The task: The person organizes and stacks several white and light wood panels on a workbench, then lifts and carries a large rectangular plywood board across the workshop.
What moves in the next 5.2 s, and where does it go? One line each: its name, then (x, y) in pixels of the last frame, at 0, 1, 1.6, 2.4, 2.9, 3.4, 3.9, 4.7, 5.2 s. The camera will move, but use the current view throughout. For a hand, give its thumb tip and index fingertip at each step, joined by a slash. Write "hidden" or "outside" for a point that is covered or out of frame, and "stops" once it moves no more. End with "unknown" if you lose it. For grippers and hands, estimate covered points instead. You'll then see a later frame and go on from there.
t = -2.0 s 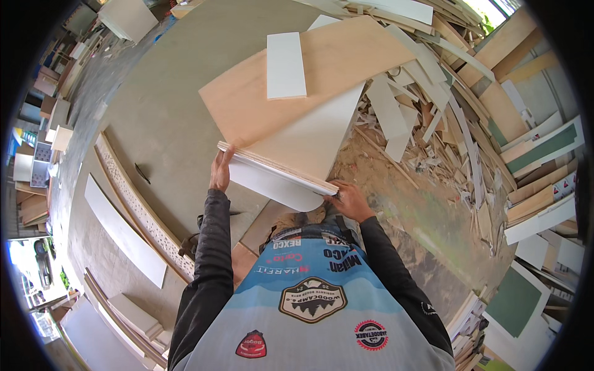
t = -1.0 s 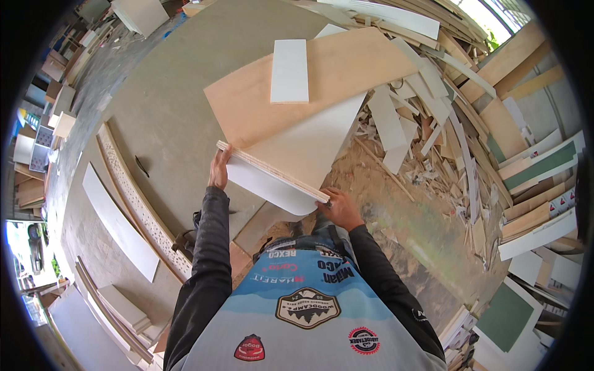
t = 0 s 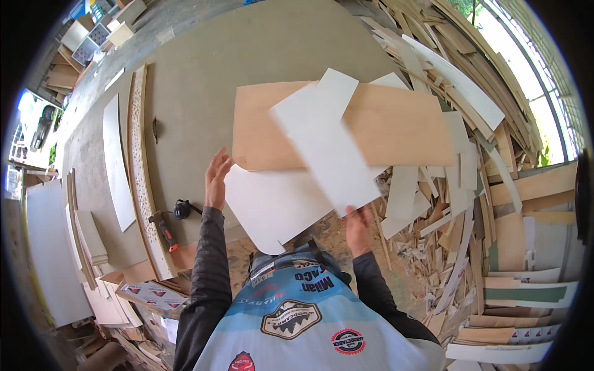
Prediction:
large plywood board with rounded corner: (348, 125) (330, 131) (315, 137) stops
small white-faced panel: (325, 150) (389, 80) stops
small white-faced panel with plywood back: (336, 91) (315, 112) (317, 109) (319, 114) stops
small white laminated plywood panel: (92, 236) (92, 236) (92, 236) (87, 239) (93, 231) (167, 202) (224, 210) (257, 200) (255, 203)
left hand: (230, 161)/(227, 149) (284, 216)/(275, 196) (188, 248)/(180, 244) (101, 248)/(95, 246) (95, 240)/(92, 240) (163, 227)/(161, 223) (250, 253)/(227, 236) (235, 164)/(235, 159) (236, 164)/(234, 160)
right hand: (351, 207)/(352, 198) (310, 139)/(335, 118) (313, 146)/(334, 119) (315, 181)/(337, 176) (288, 190)/(299, 184) (217, 255)/(220, 228) (258, 256)/(253, 231) (289, 241)/(292, 231) (293, 248)/(292, 238)

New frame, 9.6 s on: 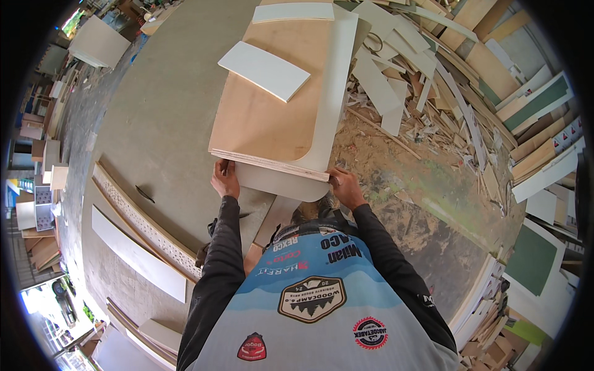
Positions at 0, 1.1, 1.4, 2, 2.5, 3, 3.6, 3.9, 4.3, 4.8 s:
small white-faced panel: (293, 12) (293, 12) (293, 12) (293, 12) (293, 12) (291, 17) (310, 6) (314, 4) (295, 30) (288, 44)
small white-faced panel with plywood back: (265, 70) (265, 70) (265, 70) (265, 70) (265, 70) (265, 70) (272, 87) (284, 89) (284, 86) (279, 83)
left hand: (231, 160)/(227, 159) (228, 173)/(212, 162) (225, 201)/(204, 199) (310, 211)/(286, 218) (297, 256)/(294, 261) (288, 111)/(260, 125) (314, 95)/(284, 111) (326, 92)/(301, 114) (335, 81)/(302, 99) (334, 77)/(306, 82)
right hand: (333, 180)/(327, 175) (345, 183)/(344, 175) (379, 203)/(380, 203) (394, 149)/(393, 150) (363, 68)/(363, 67) (315, 30)/(310, 7) (336, 33)/(330, 10) (335, 31)/(331, 9) (322, 58)/(313, 32) (320, 68)/(303, 46)

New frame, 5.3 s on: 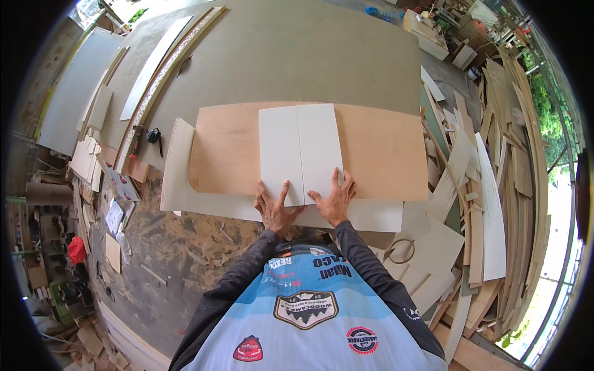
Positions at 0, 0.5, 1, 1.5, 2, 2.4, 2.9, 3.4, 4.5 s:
large plywood board with rounded corner: (308, 151) (308, 151) (308, 151) (308, 151) (308, 151) (308, 151) (308, 151) (303, 151) (332, 122)
small white-faced panel: (321, 153) (322, 153) (320, 156) (333, 158) (346, 169) (416, 192) (436, 166) (427, 171) (433, 253)
small white-faced panel with plywood back: (281, 156) (282, 155) (284, 153) (305, 157) (306, 159) (300, 163) (300, 163) (302, 159) (315, 105)
left hand: (304, 208)/(286, 183) (302, 206)/(284, 181) (278, 176)/(272, 165) (308, 190)/(283, 174) (318, 209)/(281, 176) (264, 185)/(231, 185) (228, 177)/(219, 179) (266, 180)/(247, 179) (296, 113)/(292, 115)
right hand: (310, 192)/(337, 170) (311, 193)/(338, 170) (328, 177)/(335, 169) (335, 175)/(334, 177) (359, 185)/(360, 190) (420, 207)/(418, 207) (440, 174)/(434, 174) (433, 179)/(426, 185) (428, 268)/(423, 263)

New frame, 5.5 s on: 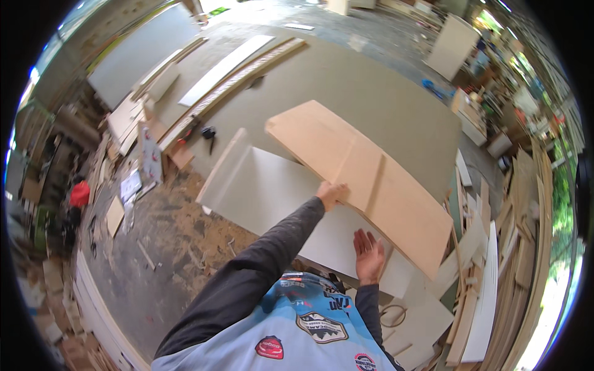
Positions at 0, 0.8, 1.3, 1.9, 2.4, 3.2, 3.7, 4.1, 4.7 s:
small white-faced panel with plywood back: (357, 173) (285, 167) (167, 171) (169, 118) (188, 95) stops
small plywood panel: (164, 82) (164, 82) (164, 82) (164, 82) (164, 82) (164, 82) (182, 85) (190, 82) (181, 81)
left hand: (347, 183)/(346, 187) (261, 211)/(268, 202) (158, 195)/(168, 195) (139, 177)/(145, 177) (138, 153)/(141, 154) (165, 92)/(169, 91) (165, 95)/(170, 94) (175, 104)/(175, 96) (160, 99)/(166, 92)
right hand: (386, 241)/(374, 234) (321, 224)/(309, 217) (179, 199)/(184, 195) (174, 130)/(176, 135) (187, 114)/(193, 115) (170, 92)/(181, 92) (184, 98)/(187, 100) (184, 98)/(190, 96) (167, 92)/(172, 91)

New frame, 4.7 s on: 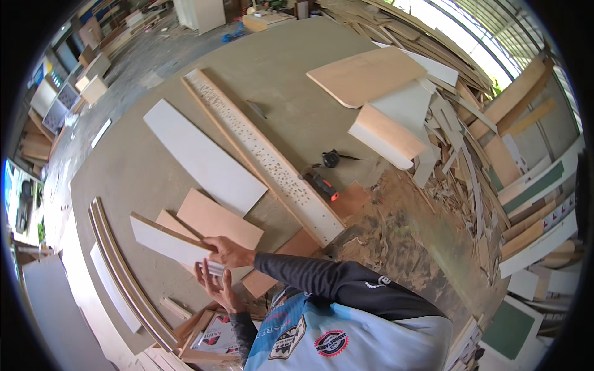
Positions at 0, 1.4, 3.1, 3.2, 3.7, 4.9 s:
large plywood board with rounded corner: (368, 75) (368, 75) (378, 83) (384, 97) (388, 115) (397, 121)
small white laminated plywood panel: (390, 132) (414, 118) (454, 64) (454, 64) hidden hidden
small white laminated panel: (172, 243) (428, 134) hidden hidden hidden hidden
left hand: (225, 270)/(205, 261) (387, 135)/(365, 125) (377, 118)/(379, 119) (393, 135)/(388, 135) (402, 161)/(401, 165) (410, 160)/(403, 162)
right hand: (208, 258)/(205, 251) (445, 149)/(442, 148) (409, 88)/(405, 87) (417, 100)/(412, 100) (421, 113)/(428, 121) (407, 73)/(402, 80)

